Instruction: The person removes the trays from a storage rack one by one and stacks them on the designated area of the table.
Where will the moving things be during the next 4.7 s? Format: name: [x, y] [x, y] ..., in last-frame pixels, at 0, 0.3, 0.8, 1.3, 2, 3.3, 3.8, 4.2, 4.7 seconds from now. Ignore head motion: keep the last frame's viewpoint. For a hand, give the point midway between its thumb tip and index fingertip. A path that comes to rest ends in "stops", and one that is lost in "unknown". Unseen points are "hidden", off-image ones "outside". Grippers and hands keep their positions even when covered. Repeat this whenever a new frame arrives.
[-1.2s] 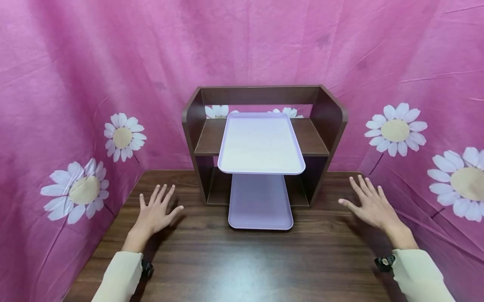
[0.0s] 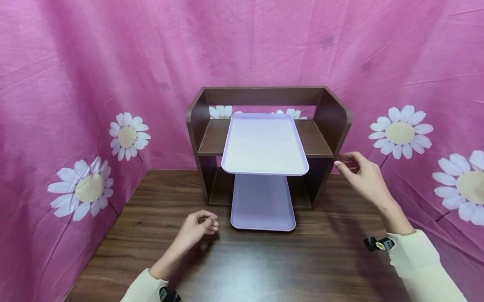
lavender plastic tray: [262, 195] [262, 195] [262, 195] [262, 195] [263, 196] [258, 194] [255, 193] stops
left hand: [218, 221] [229, 226] [245, 229] [253, 237] [256, 229] [250, 219] [245, 216] [240, 213] [236, 215]
right hand: [346, 161] [344, 156] [339, 153] stops

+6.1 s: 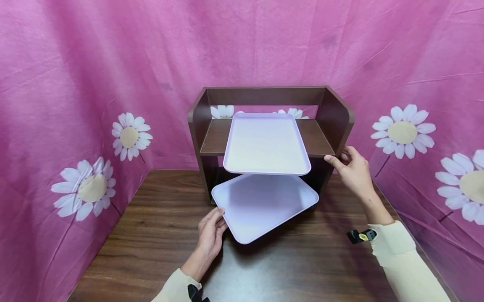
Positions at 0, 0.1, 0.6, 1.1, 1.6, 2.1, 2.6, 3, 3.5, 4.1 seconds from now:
lavender plastic tray: [264, 200] [264, 201] [268, 205] [270, 210] [269, 214] [267, 222] [267, 231] [266, 237] [266, 243] [267, 244]
left hand: [228, 210] [227, 210] [225, 209] [223, 210] [220, 212] [220, 218] [220, 225] [219, 229] [221, 234] [224, 235]

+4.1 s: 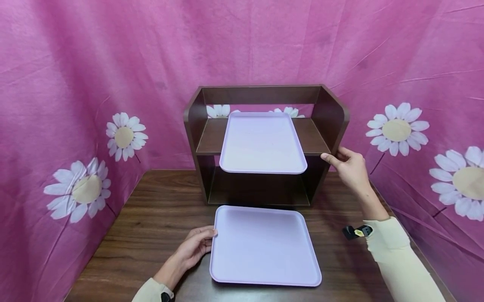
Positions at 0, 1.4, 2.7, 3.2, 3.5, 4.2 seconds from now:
left hand: [221, 235] [220, 238] [221, 220] [236, 204] [245, 197] [257, 180]

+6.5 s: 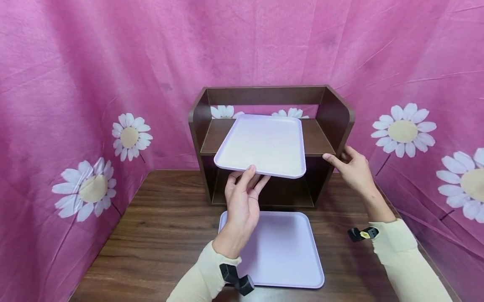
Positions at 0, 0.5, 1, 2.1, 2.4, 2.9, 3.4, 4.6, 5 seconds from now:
lavender tray with whitish surface: [265, 143] [269, 142] [267, 144] [274, 160] [274, 164] [274, 175] [271, 187] [267, 222] [266, 234]
left hand: [254, 167] [249, 170] [235, 169] [220, 170] [216, 172] [210, 177] [210, 185] [214, 215] [219, 225]

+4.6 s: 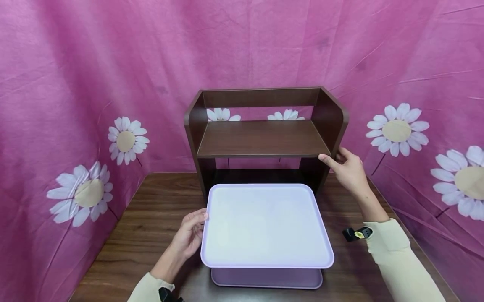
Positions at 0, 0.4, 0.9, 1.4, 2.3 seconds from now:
lavender tray with whitish surface: [265, 223] [264, 235] [264, 240] [265, 243] [264, 246]
left hand: [211, 217] [217, 227] [220, 232] [221, 236] [222, 239]

